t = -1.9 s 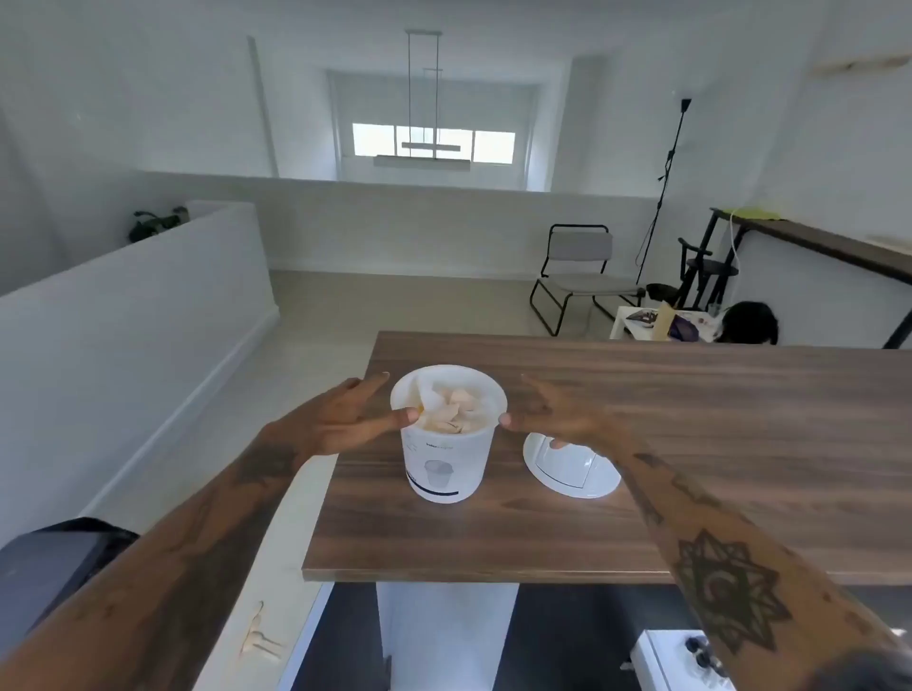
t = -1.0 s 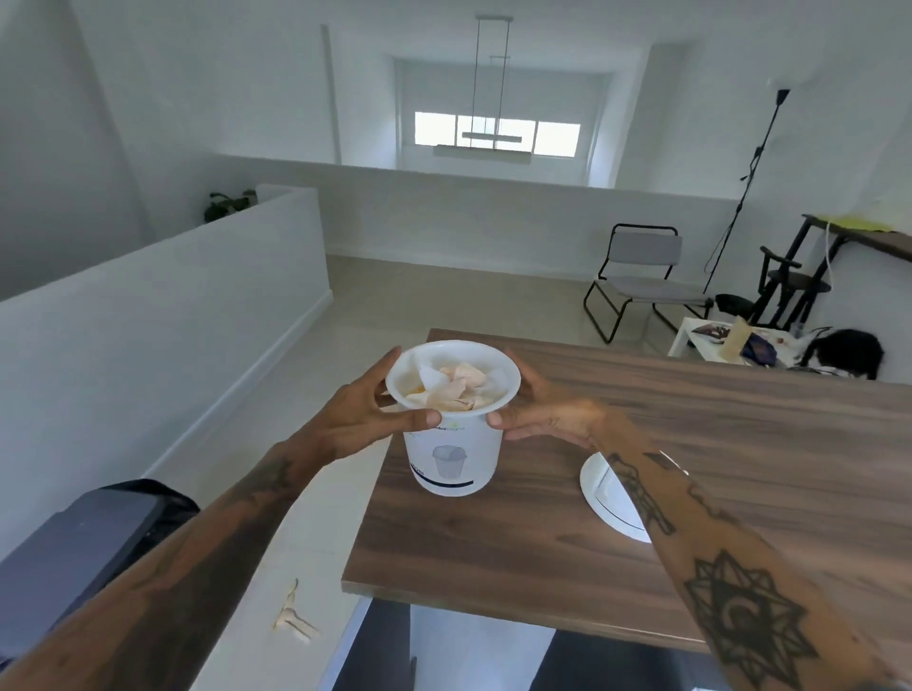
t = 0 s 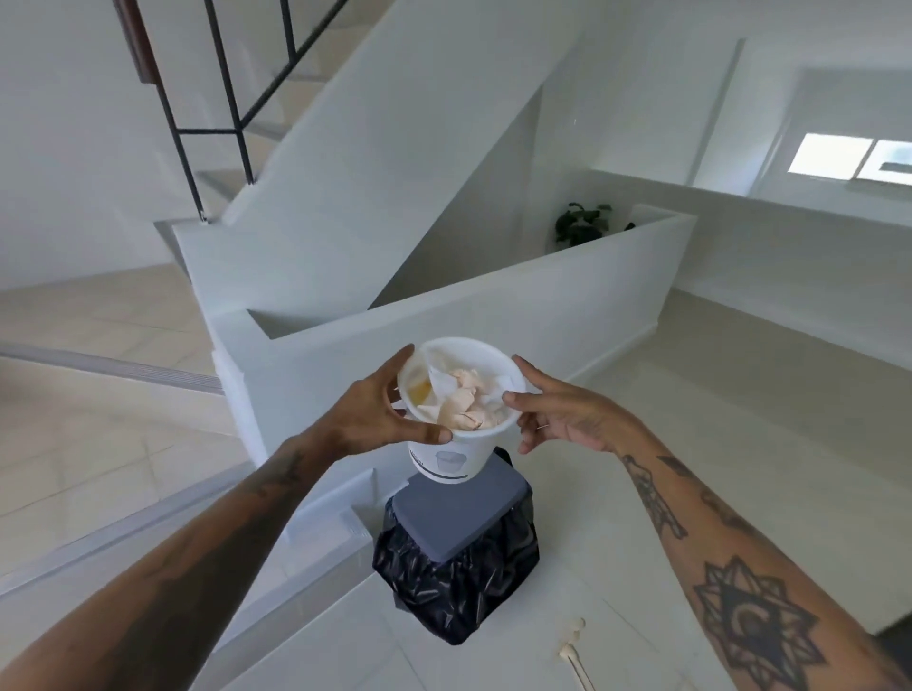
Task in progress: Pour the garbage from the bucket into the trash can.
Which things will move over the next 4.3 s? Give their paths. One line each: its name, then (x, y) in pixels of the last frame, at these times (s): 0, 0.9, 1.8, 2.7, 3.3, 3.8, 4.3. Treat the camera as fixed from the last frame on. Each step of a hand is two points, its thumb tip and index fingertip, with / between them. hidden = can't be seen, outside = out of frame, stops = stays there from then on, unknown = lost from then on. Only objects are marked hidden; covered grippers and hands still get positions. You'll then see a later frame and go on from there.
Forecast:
small white plastic bucket: (456, 410) (542, 442) (491, 465) (500, 470) (497, 486) (486, 473) (485, 483)
gray trash can lid: (459, 507) (457, 497) (417, 419) stops
paper and food scraps: (459, 398) (542, 447) (454, 475) (471, 479) (471, 492) (460, 495) (457, 493)
left hand: (450, 435)/(437, 349) (442, 533)/(440, 554) (368, 409)/(369, 412) (371, 439)/(357, 415) stops
right hand: (502, 410)/(509, 360) (569, 447)/(557, 426) (480, 447)/(483, 438) (479, 467)/(478, 460) (471, 475)/(477, 474) (469, 498)/(467, 496) (469, 482)/(467, 487)

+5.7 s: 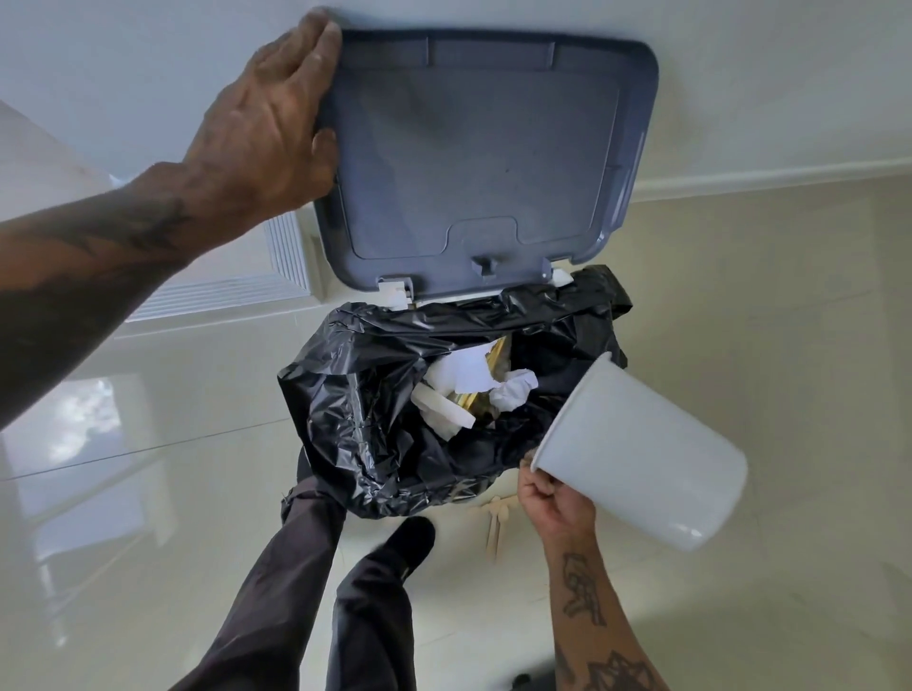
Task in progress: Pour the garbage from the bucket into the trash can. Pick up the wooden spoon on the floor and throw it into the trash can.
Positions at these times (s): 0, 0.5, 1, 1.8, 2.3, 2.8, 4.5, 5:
small white plastic bucket: (638, 453) (607, 410) (608, 460) (652, 453) (625, 450) (618, 451) stops
gray trash can lid: (482, 160) (475, 167) (410, 124) stops
bunch of wooden spoons: (497, 514) (497, 514) (497, 514) (497, 514) (497, 514) (502, 508) (590, 527) (535, 386)
single wooden spoon: (570, 587) (570, 587) (570, 587) (570, 587) (572, 588) (574, 590) (627, 572) (592, 451)
left hand: (326, 133)/(319, 19) (335, 144)/(326, 32) (570, 374)/(575, 396) (634, 442)/(642, 428) (610, 433)/(611, 428) (522, 499)/(513, 486) (592, 550)/(590, 550) (530, 422)/(517, 425)
right hand: (550, 455)/(556, 452) (552, 467)/(567, 451) (730, 505)/(715, 454) (662, 504)/(679, 482) (631, 497)/(639, 489) (566, 588)/(563, 599) (606, 583)/(608, 570) (572, 454)/(565, 431)

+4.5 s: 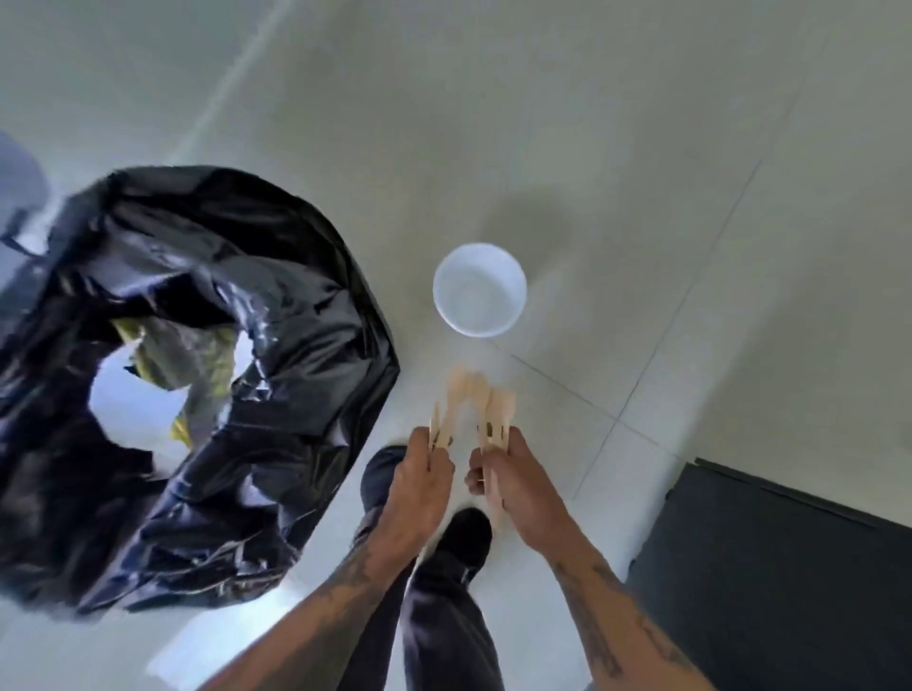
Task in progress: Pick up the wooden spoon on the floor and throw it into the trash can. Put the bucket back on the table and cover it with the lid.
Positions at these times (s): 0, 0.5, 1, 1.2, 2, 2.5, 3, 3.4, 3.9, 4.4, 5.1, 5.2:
gray trash can lid: (17, 199) (17, 199) (17, 199) (17, 199) (17, 199) outside outside (28, 412) outside outside outside hidden
bunch of wooden spoons: (449, 410) (96, 376) (175, 402) (191, 410) (214, 421) (214, 421) (214, 421) hidden hidden hidden hidden hidden
single wooden spoon: (494, 427) outside (31, 408) (16, 388) hidden hidden hidden hidden hidden hidden hidden hidden
left hand: (432, 443)/(439, 442) (38, 440)/(89, 441) (136, 424)/(152, 404) (140, 421)/(157, 420) outside outside outside outside/(33, 605) (375, 260)/(385, 257) (448, 298)/(444, 282) unknown
right hand: (487, 458)/(476, 443) (125, 422)/(138, 396) (172, 412)/(143, 411) (142, 415)/(124, 420) (168, 140)/(150, 153) outside outside (197, 307)/(228, 280) (527, 237)/(526, 230) (533, 285)/(520, 263) unknown

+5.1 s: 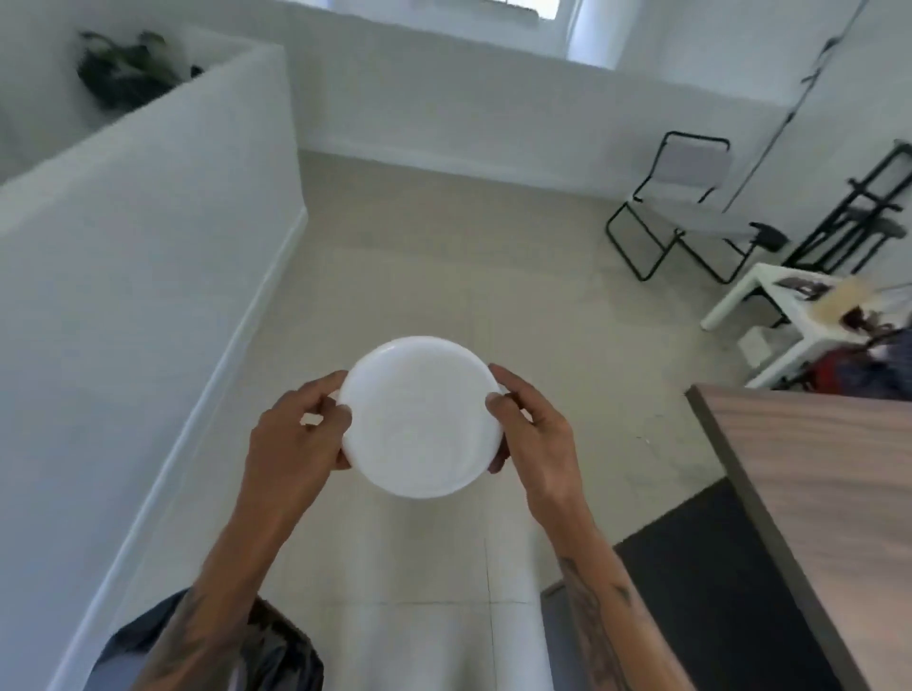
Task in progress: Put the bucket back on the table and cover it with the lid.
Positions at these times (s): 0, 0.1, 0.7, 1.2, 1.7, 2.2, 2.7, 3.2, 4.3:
small white plastic bucket: (422, 416) (506, 439) hidden hidden outside outside outside outside outside
left hand: (339, 409)/(348, 371) (407, 408)/(423, 363) unknown
right hand: (493, 401)/(488, 371) (603, 430)/(596, 392) unknown

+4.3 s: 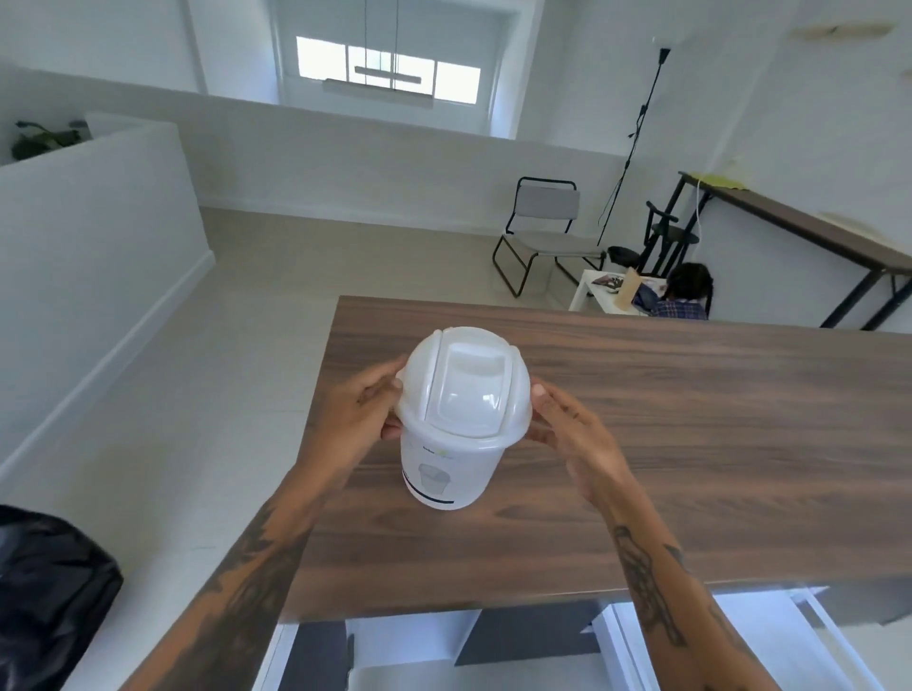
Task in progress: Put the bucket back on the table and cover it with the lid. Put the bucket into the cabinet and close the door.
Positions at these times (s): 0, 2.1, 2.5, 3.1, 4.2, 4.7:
small white plastic bucket: (453, 450) (400, 639) (400, 618) (404, 606) (404, 606) hidden
white domed bucket lid: (465, 385) (404, 611) (403, 588) (405, 586) (405, 586) hidden
dark gray cabinet door: outside outside outside outside outside (416, 649)
left hand: (397, 375)/(413, 353) (368, 617)/(380, 612) (369, 594)/(367, 588) outside outside (501, 611)/(508, 596)
right hand: (534, 384)/(514, 373) (436, 605)/(430, 589) (435, 576)/(434, 569) outside/(452, 689) (496, 597)/(490, 575) (511, 572)/(492, 567)

